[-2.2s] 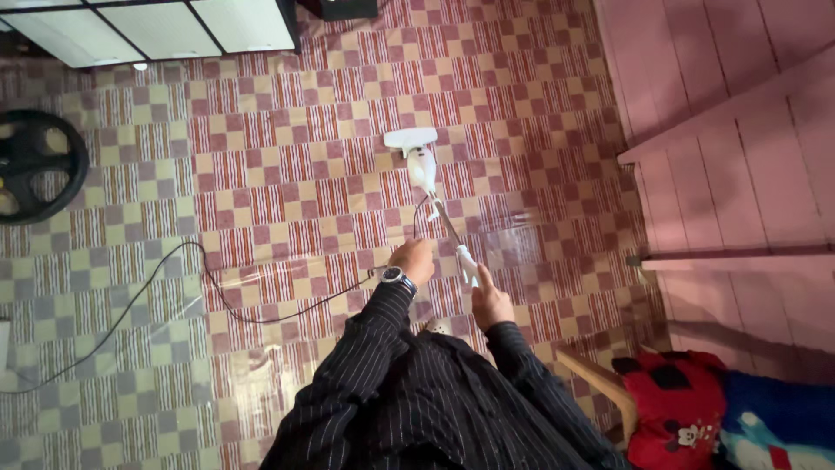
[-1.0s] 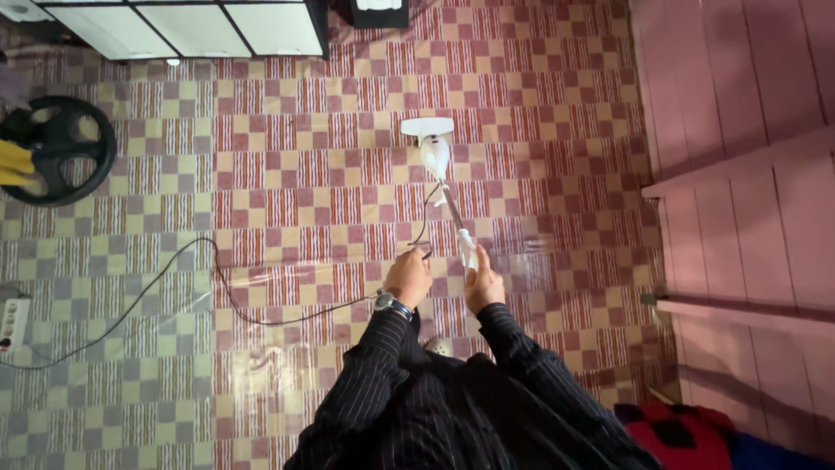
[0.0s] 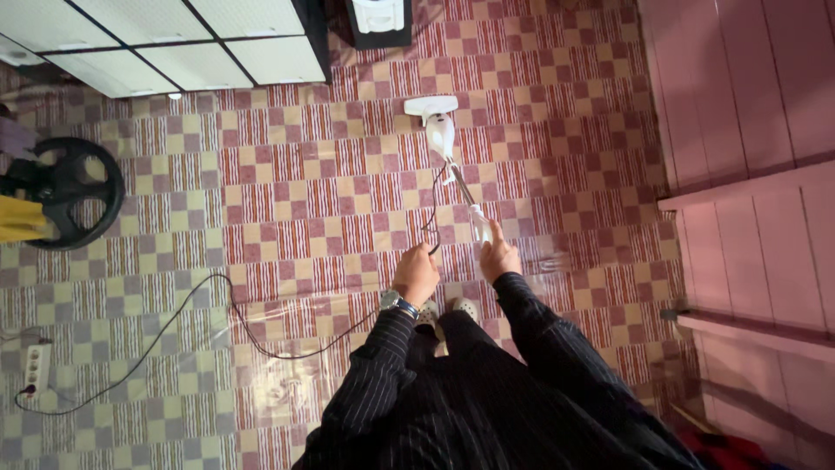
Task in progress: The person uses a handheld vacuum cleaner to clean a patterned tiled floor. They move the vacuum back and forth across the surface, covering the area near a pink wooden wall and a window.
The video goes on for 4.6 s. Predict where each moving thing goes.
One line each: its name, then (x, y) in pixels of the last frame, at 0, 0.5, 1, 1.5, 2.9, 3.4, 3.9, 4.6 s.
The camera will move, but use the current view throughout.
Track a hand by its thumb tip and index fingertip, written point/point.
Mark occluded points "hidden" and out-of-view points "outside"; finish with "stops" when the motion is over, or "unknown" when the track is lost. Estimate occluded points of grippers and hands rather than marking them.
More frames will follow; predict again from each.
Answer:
white stick vacuum cleaner: (441, 136) (451, 141) (461, 184) (474, 242) (479, 299) (477, 229) (474, 171) (472, 138)
black power cord: (348, 332) (358, 337) (369, 356) (384, 394) (380, 418) (376, 392) (370, 359) (368, 342)
left hand: (432, 255)/(430, 256) (451, 266)/(447, 262) (463, 303)/(460, 303) (480, 352)/(477, 348) (473, 382)/(469, 381) (468, 345)/(464, 341) (457, 303)/(457, 293) (461, 282)/(457, 274)
right hand: (487, 244)/(493, 220) (517, 248)/(522, 224) (525, 303)/(530, 276) (535, 366)/(541, 336) (503, 426)/(519, 401) (506, 345)/(517, 323) (513, 274)/(520, 254) (524, 241)/(531, 219)

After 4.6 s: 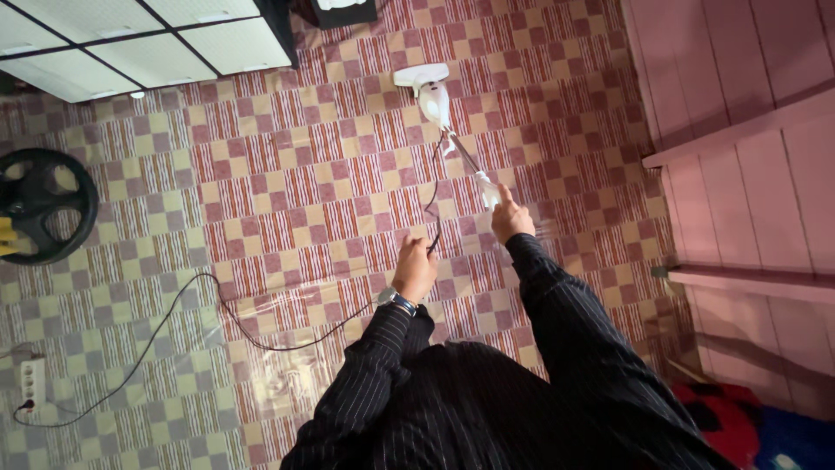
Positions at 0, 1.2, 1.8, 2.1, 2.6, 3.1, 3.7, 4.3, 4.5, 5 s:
white stick vacuum cleaner: (434, 104) (473, 230) (491, 296) (502, 332) (518, 378) (502, 328) (480, 228) (463, 149) (458, 132) (450, 100)
black power cord: (342, 322) (392, 384) (400, 419) (404, 425) (407, 433) (408, 426) (396, 383) (386, 335) (381, 324) (375, 313)
left hand: (433, 254)/(429, 246) (485, 342)/(483, 340) (504, 375)/(503, 370) (508, 384)/(508, 374) (512, 395)/(510, 386) (503, 384)/(500, 375) (487, 322)/(483, 321) (479, 269)/(471, 266) (471, 260)/(464, 257) (456, 248)/(450, 248)
right hand: (497, 207)/(503, 184) (527, 353)/(534, 325) (552, 422)/(558, 390) (567, 459)/(573, 425) outside/(589, 468) (562, 444)/(566, 416) (537, 329)/(541, 305) (518, 247)/(524, 223) (515, 227)/(520, 203) (515, 188)/(521, 166)

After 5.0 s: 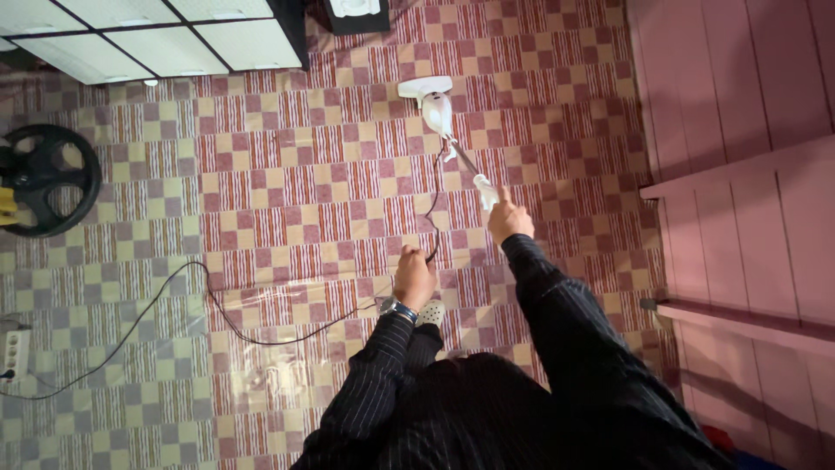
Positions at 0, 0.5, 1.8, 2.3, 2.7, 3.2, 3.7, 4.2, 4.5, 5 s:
white stick vacuum cleaner: (437, 115) (452, 127) (480, 251) (476, 234) (467, 186) (459, 135) (458, 120) (467, 160) (472, 197) (483, 256)
black power cord: (343, 317) (349, 324) (381, 386) (378, 380) (371, 358) (363, 330) (362, 319) (371, 336) (378, 360) (389, 401)
left hand: (430, 261)/(425, 260) (438, 273)/(437, 270) (483, 346)/(476, 342) (477, 341)/(471, 339) (462, 316)/(456, 315) (450, 285)/(445, 284) (452, 280)/(444, 277) (462, 295)/(458, 294) (473, 320)/(469, 319) (487, 365)/(482, 364)
right hand: (495, 206)/(503, 185) (541, 217)/(546, 194) (533, 379)/(543, 350) (525, 351)/(532, 327) (509, 290)/(519, 266) (501, 235)/(509, 213) (498, 221)/(506, 201) (510, 280)/(520, 255) (515, 319)/(526, 294) (526, 384)/(537, 358)

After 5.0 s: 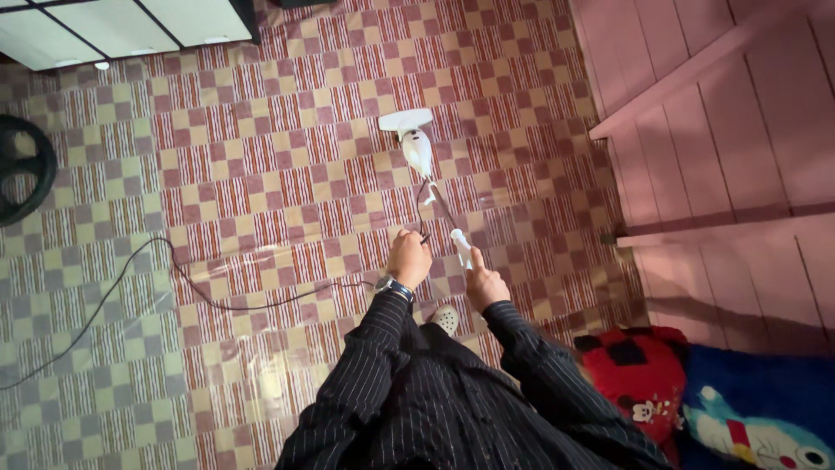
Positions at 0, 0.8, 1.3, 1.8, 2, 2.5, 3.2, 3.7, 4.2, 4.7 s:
white stick vacuum cleaner: (416, 151) (437, 226) (442, 245) (433, 212) (426, 195) (409, 137) (387, 49) (386, 16) (405, 34) (429, 90)
black power cord: (330, 285) (344, 317) (345, 315) (343, 304) (339, 300) (322, 276) (305, 222) (300, 198) (319, 204) (341, 236)
left hand: (424, 244)/(420, 246) (442, 271)/(438, 271) (446, 274)/(441, 276) (442, 263)/(437, 263) (438, 256)/(433, 257) (419, 223)/(416, 224) (396, 162)/(392, 163) (385, 143)/(383, 143) (410, 159)/(408, 160) (440, 189)/(436, 191)
right hand: (470, 273)/(478, 247) (492, 351)/(501, 319) (500, 365)/(507, 331) (487, 327)/(495, 298) (478, 307)/(484, 280) (459, 239)/(464, 217) (440, 142)/(446, 121) (457, 99)/(462, 79) (493, 117)/(495, 97) (514, 189)/(515, 167)

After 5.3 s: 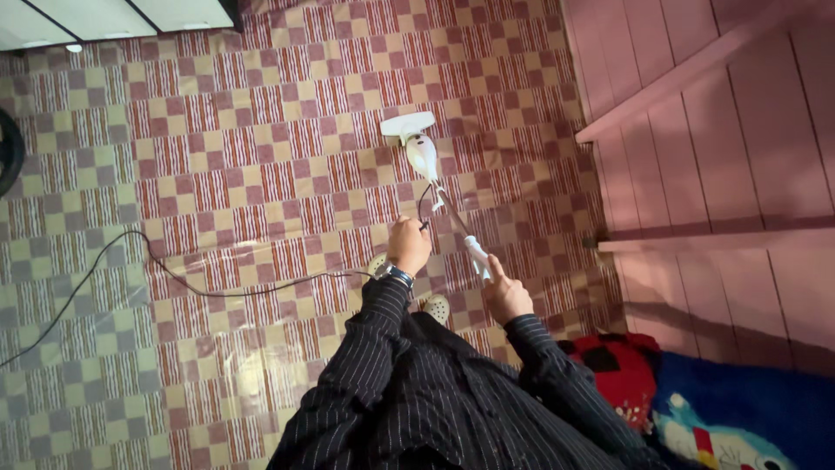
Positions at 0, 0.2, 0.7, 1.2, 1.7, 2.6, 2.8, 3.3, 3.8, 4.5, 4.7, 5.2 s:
white stick vacuum cleaner: (421, 157) (428, 183) (441, 224) (448, 233) (438, 195) (412, 86) (405, 67) (396, 28) (392, 7) (416, 31) (420, 46) (433, 84)
black power cord: (324, 274) (327, 283) (333, 290) (337, 290) (338, 286) (319, 226) (312, 211) (306, 190) (303, 184) (319, 194) (327, 204) (339, 208)
left hand: (424, 229)/(422, 230) (423, 239)/(420, 240) (425, 245)/(421, 245) (432, 244)/(430, 243) (434, 240)/(430, 238) (412, 168)/(409, 170) (406, 152)/(404, 154) (392, 134)/(392, 135) (388, 130)/(386, 129) (411, 147)/(409, 149) (422, 154)/(420, 157) (435, 160)/(432, 163)
right hand: (486, 285)/(493, 254) (489, 309)/(497, 280) (498, 346)/(508, 316) (504, 353)/(512, 324) (487, 309)/(494, 283) (462, 189)/(470, 170) (455, 166)/(463, 147) (449, 127)/(455, 107) (449, 102)/(456, 83) (509, 117)/(510, 98) (510, 142)/(510, 122) (501, 197)/(507, 173)

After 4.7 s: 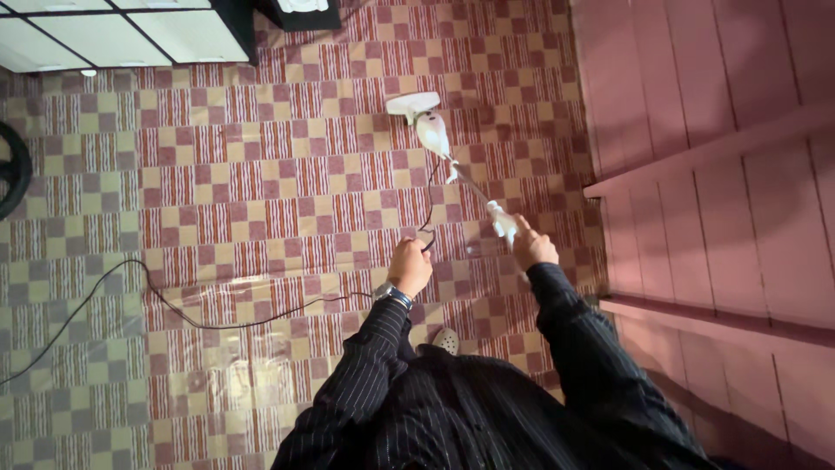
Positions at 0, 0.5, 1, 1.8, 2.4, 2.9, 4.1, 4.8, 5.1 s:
white stick vacuum cleaner: (432, 133) (442, 175) (440, 186) (434, 111) (433, 97) (441, 137) (458, 265) (468, 329) (477, 354)
black power cord: (326, 299) (337, 307) (335, 302) (324, 280) (316, 276) (331, 294) (351, 387) (354, 397) (356, 390)
left hand: (426, 251)/(424, 252) (439, 262)/(435, 262) (434, 259)/(431, 258) (411, 237)/(410, 238) (413, 229)/(410, 229) (432, 253)/(429, 253) (465, 360)/(463, 357) (473, 363)/(471, 357) (468, 354)/(466, 349)
right hand: (516, 236)/(518, 214) (503, 294)/(511, 268) (466, 306)/(474, 281) (469, 216)/(477, 197) (488, 196)/(491, 183) (493, 250)/(500, 230) (494, 403)/(504, 376) (517, 469)/(526, 438) outside/(536, 462)

